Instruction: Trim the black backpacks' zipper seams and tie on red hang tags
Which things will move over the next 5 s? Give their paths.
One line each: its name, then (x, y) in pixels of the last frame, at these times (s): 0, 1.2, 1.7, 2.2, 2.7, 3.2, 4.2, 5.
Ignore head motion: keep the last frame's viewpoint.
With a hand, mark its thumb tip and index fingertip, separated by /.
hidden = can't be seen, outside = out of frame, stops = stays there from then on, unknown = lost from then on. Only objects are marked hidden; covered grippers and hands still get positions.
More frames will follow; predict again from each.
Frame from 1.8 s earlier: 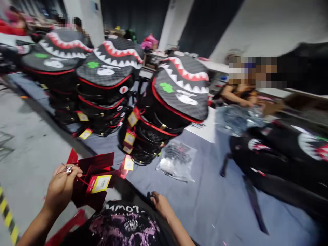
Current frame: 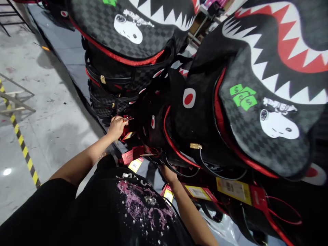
bundle of red hang tags: (126, 132) (126, 119) (121, 114) (136, 116) (136, 108) stops
red hang tag with yellow label: hidden hidden (128, 123) (128, 144) (136, 124) (141, 125) (154, 126) (161, 135)
left hand: (125, 122)/(127, 126) (136, 111)/(134, 114) (138, 105)/(139, 106) (137, 108)/(141, 104) (152, 121)/(156, 121) (170, 125)/(174, 127) (161, 122)/(167, 123) (173, 134)/(176, 138)
right hand: (160, 165)/(161, 161) (134, 120)/(133, 122) (131, 135)/(129, 135) (138, 138)/(135, 139) (166, 135)/(177, 130) (188, 144)/(200, 139) (183, 146)/(178, 150) (184, 138)/(181, 143)

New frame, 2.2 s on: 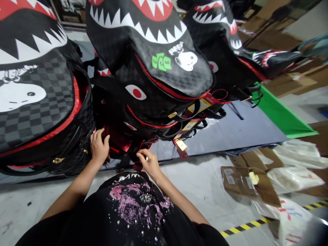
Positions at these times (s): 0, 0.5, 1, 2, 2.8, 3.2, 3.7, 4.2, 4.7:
bundle of red hang tags: (117, 142) (111, 139) stops
red hang tag with yellow label: (139, 165) (129, 151) (134, 147) (143, 139) (156, 141) (158, 140) (156, 137) (155, 138) (159, 137)
left hand: (109, 135)/(106, 129) (135, 135)/(137, 131) (147, 123)/(149, 120) (144, 132)/(148, 128) (161, 132)/(165, 131) (161, 129)/(161, 130) (159, 128)/(159, 129) (154, 127)/(154, 129) (157, 126)/(158, 127)
right hand: (138, 152)/(137, 154) (156, 134)/(156, 123) (172, 124)/(174, 114) (173, 130)/(171, 133) (172, 129)/(170, 129) (165, 123)/(165, 126) (164, 122)/(163, 126) (162, 124)/(162, 129) (166, 123)/(166, 128)

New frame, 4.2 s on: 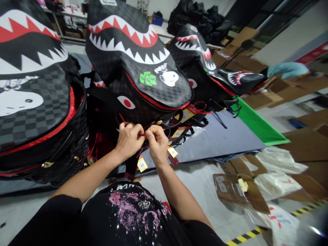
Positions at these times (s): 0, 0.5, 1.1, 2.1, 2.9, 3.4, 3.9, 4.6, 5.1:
red hang tag with yellow label: (143, 143) (137, 141) (132, 138) (142, 135) (133, 137) (134, 140) (133, 137) (131, 133) (129, 133)
left hand: (142, 134)/(142, 135) (145, 132)/(146, 134) (150, 134)/(151, 134) (145, 131)/(147, 132) (150, 137)/(149, 138) (159, 143)/(158, 142) unknown
right hand: (148, 130)/(149, 135) (152, 129)/(152, 134) (154, 127)/(157, 134) (152, 127)/(155, 133) (156, 132)/(158, 140) (164, 136)/(167, 143) (182, 140)/(177, 142) (158, 134)/(155, 135) (158, 134)/(155, 136)

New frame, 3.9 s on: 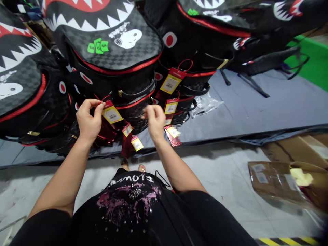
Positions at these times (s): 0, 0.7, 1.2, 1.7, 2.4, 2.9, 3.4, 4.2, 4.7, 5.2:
red hang tag with yellow label: (111, 114) (110, 110) (109, 112) (128, 118) stops
red hang tag with yellow label: hidden hidden hidden hidden hidden (93, 156) (48, 168) (59, 159) (43, 167) (46, 165)
right hand: (145, 107)/(143, 111) (146, 111)/(145, 113) (146, 112)/(145, 114) (127, 143)/(130, 146) (90, 134)/(90, 135) (86, 143)/(91, 145) (52, 161)/(56, 163) (62, 158)/(64, 158) (60, 159)/(61, 161) (54, 158)/(56, 160)

